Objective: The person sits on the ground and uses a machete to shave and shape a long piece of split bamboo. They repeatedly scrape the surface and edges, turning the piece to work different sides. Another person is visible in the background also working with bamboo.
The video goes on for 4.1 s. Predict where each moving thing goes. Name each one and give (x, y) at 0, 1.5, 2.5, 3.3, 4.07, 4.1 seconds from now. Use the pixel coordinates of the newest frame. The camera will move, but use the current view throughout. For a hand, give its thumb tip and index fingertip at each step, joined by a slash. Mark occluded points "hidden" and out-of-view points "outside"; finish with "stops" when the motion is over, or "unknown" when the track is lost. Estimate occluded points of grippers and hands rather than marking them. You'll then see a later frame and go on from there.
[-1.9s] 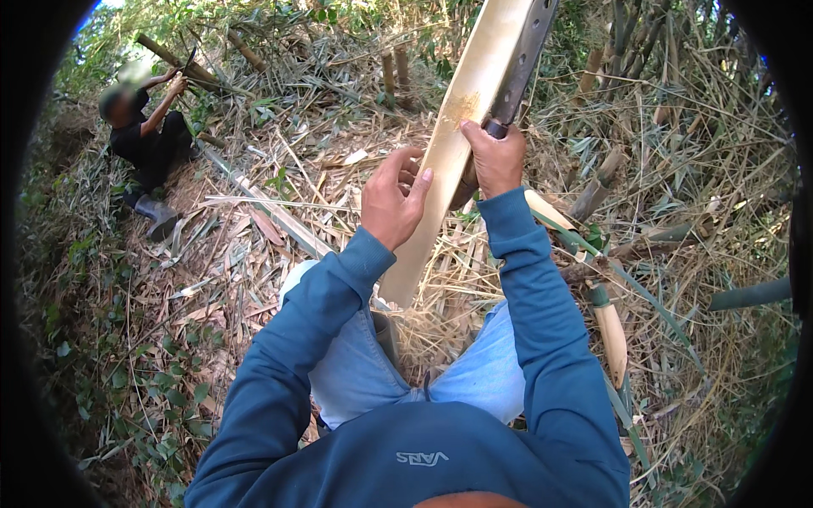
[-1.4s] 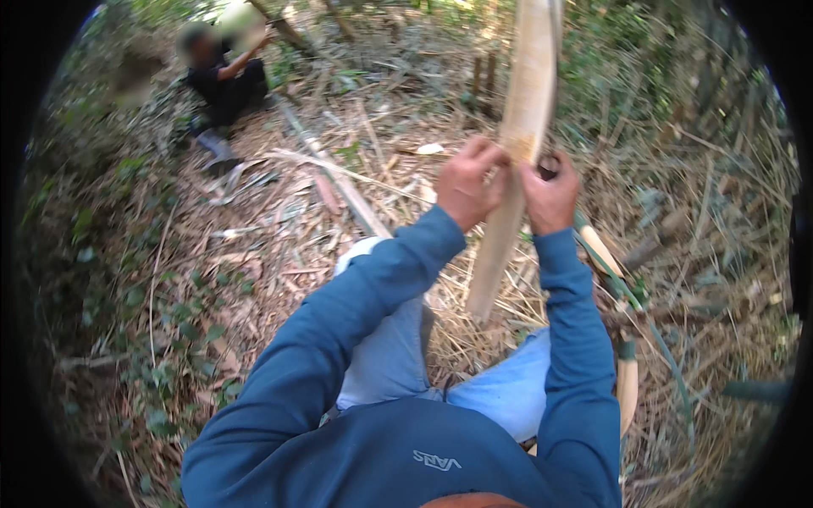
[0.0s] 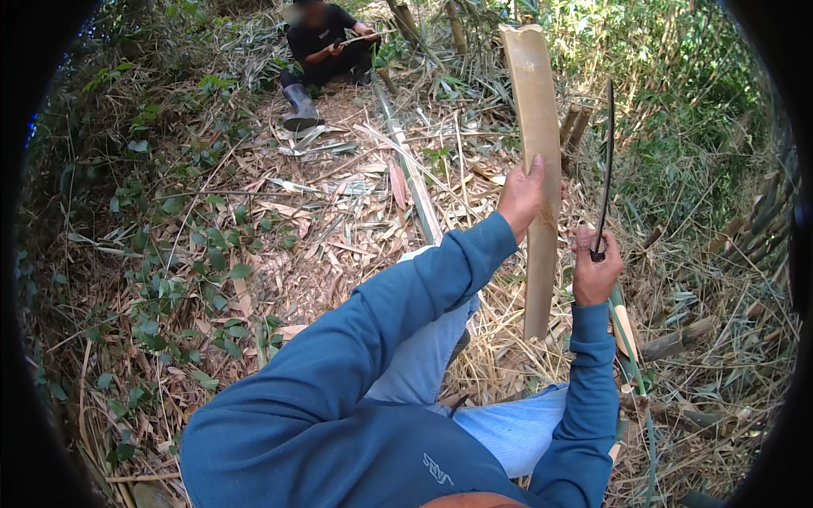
long split bamboo slat: (544, 184) (498, 197) (493, 228) (405, 224) (374, 249) (375, 249)
machete with perforated blade: (607, 190) (581, 233) (580, 301) (518, 288) (422, 291) (431, 290)
left hand: (539, 154)/(553, 169) (494, 135)/(505, 146) (498, 147)/(502, 152) (381, 168)/(394, 169) (323, 207)/(336, 198) (323, 207)/(336, 198)
right hand: (581, 228)/(584, 238) (564, 247)/(561, 260) (565, 308)/(561, 315) (505, 337)/(506, 340) (431, 330)/(436, 336) (434, 331)/(438, 336)

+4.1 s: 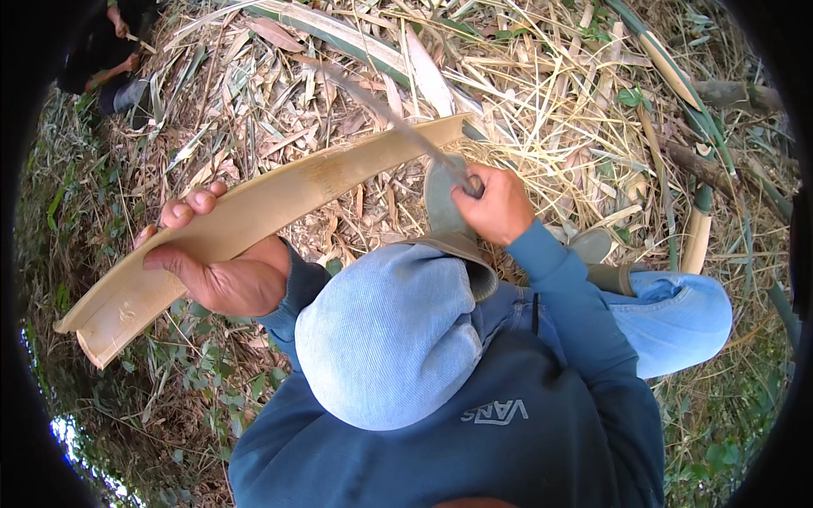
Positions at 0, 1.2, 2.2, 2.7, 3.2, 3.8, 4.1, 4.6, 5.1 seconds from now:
long split bamboo slat: (273, 199) (280, 216) (266, 221) (268, 218) (273, 217) (276, 210) (267, 219) (280, 210) (275, 215)
machete with perforated blade: (410, 132) (352, 190) (354, 160) (361, 156) (378, 160) (402, 152) (446, 141) (387, 147) (394, 142)
left hand: (151, 275)/(147, 237) (149, 290)/(159, 251) (158, 290)/(167, 247) (158, 289)/(169, 250) stops
right hand: (458, 189)/(468, 188) (427, 235)/(436, 218) (419, 214)/(428, 205) (423, 207)/(433, 196) (442, 196)/(455, 192) (456, 197)/(469, 195) (467, 184)/(475, 183) (446, 193)/(457, 190) (447, 186)/(458, 184)

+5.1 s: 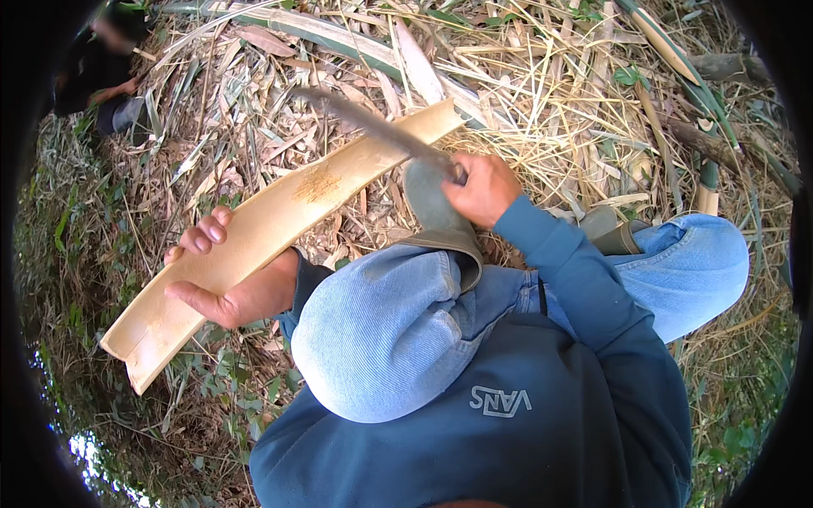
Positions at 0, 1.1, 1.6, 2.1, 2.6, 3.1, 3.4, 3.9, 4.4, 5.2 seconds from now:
long split bamboo slat: (277, 213) (274, 218) (282, 217) (279, 212) (291, 198) (288, 201) (289, 210) (244, 236) (282, 193) (287, 192)
machete with perforated blade: (394, 135) (346, 171) (430, 124) (466, 113) (369, 146) (420, 115) (442, 105) (471, 82) (395, 118) (402, 117)
left hand: (166, 294)/(176, 256) (163, 308)/(173, 259) (169, 313)/(177, 264) (165, 301)/(174, 254) (169, 318)/(180, 260) (168, 310)/(181, 260) (181, 315)/(201, 271) (182, 272)/(206, 225) (163, 272)/(187, 224) (163, 276)/(189, 234)
right hand: (450, 175)/(461, 173) (424, 200)/(430, 185) (460, 171)/(472, 171) (486, 151)/(497, 154) (440, 193)/(445, 179) (461, 165)/(471, 162) (476, 153)/(486, 148) (494, 143)/(500, 148) (445, 172)/(459, 168) (446, 165)/(454, 161)

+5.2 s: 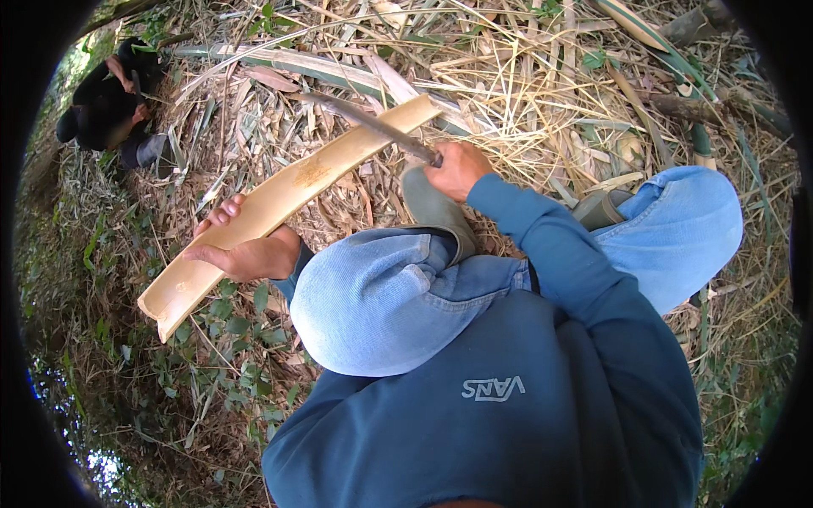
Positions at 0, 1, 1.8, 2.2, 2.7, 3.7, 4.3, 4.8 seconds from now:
long split bamboo slat: (286, 193) (281, 189) (269, 192) (270, 172) (273, 160) (250, 159) (263, 152) (269, 151)
machete with perforated blade: (387, 131) (367, 155) (440, 111) (397, 131) (425, 124) (340, 154) (379, 129) (424, 113)
left hand: (183, 260)/(206, 228) (178, 255)/(201, 218) (176, 251)/(198, 215) (168, 233)/(191, 194) (160, 222)/(188, 182) (166, 209)/(187, 172) (165, 199)/(191, 180) (165, 201)/(191, 179)
right hand: (432, 168)/(441, 164) (422, 183)/(433, 177) (466, 158)/(478, 161) (437, 172)/(448, 170) (455, 164)/(463, 164) (402, 188)/(414, 186) (431, 168)/(442, 165) (456, 156)/(463, 152)

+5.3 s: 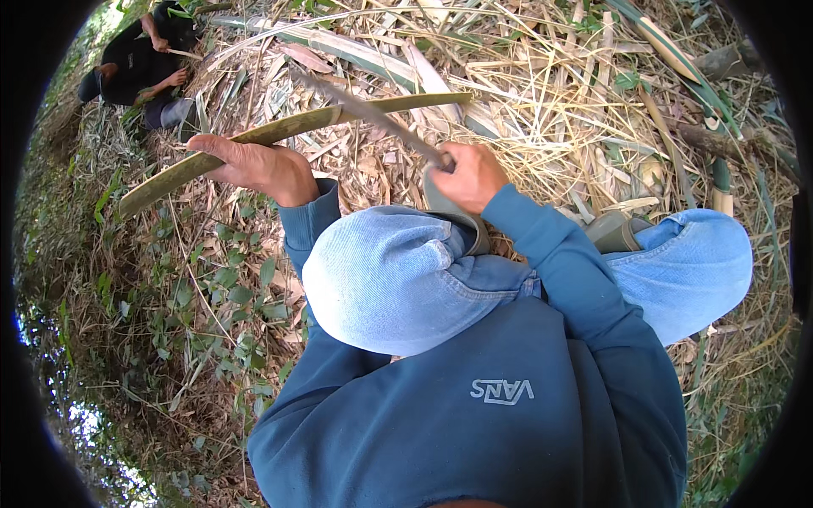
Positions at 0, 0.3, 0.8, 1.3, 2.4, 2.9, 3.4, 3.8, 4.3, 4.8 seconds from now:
long split bamboo slat: (286, 127) (292, 129) (300, 131) (302, 126) (307, 131) (302, 132) (301, 129) (304, 130) (285, 122) (276, 111)
machete with perforated blade: (387, 124) (402, 122) (448, 109) (487, 116) (460, 116) (485, 114) (444, 119) (452, 119) (477, 105) (415, 112)
left hand: (193, 144)/(199, 147) (201, 142)/(199, 146) (203, 139)/(198, 151) (206, 139)/(199, 147) (215, 147)/(224, 152) (215, 147)/(221, 151) (222, 145)/(214, 142) (220, 145)/(215, 141) (204, 145)/(203, 128) (96, 189)/(108, 149)
right hand: (432, 172)/(439, 169) (445, 169)/(452, 167) (474, 154)/(483, 154) (498, 155)/(507, 157) (480, 157)/(488, 156) (501, 154)/(508, 156) (471, 163)/(480, 164) (482, 164)/(490, 165) (498, 159)/(509, 165) (451, 163)/(463, 165)

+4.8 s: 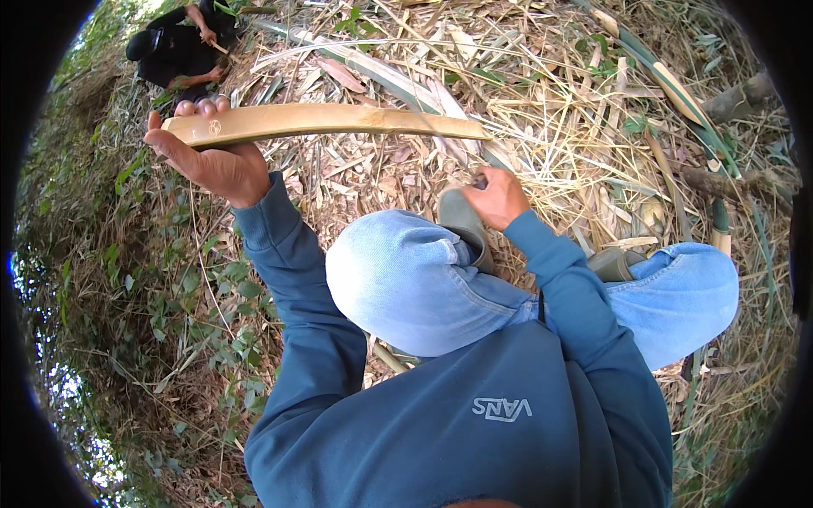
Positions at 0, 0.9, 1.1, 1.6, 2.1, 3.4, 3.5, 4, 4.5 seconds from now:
long split bamboo slat: (324, 118) (321, 131) (325, 133) (331, 138) (334, 139) (340, 135) (332, 134) (330, 141) (335, 139)
machete with perforated blade: (441, 140) (376, 156) (370, 159) (406, 150) (427, 148) (494, 149) (475, 143) (421, 180) (441, 183)
left hand: (150, 146)/(164, 115) (163, 149)/(164, 138) (161, 162)/(163, 140) (166, 164)/(165, 152) (167, 164)/(162, 152) (171, 162)/(165, 150) (171, 163)/(164, 148) (174, 180)/(161, 152) (170, 182)/(162, 151)
right hand: (467, 189)/(478, 193) (430, 208)/(437, 203) (428, 210)/(435, 204) (447, 199)/(454, 197) (460, 197)/(468, 198) (501, 190)/(508, 196) (485, 190)/(495, 195) (468, 223)/(473, 214) (482, 230)/(487, 220)

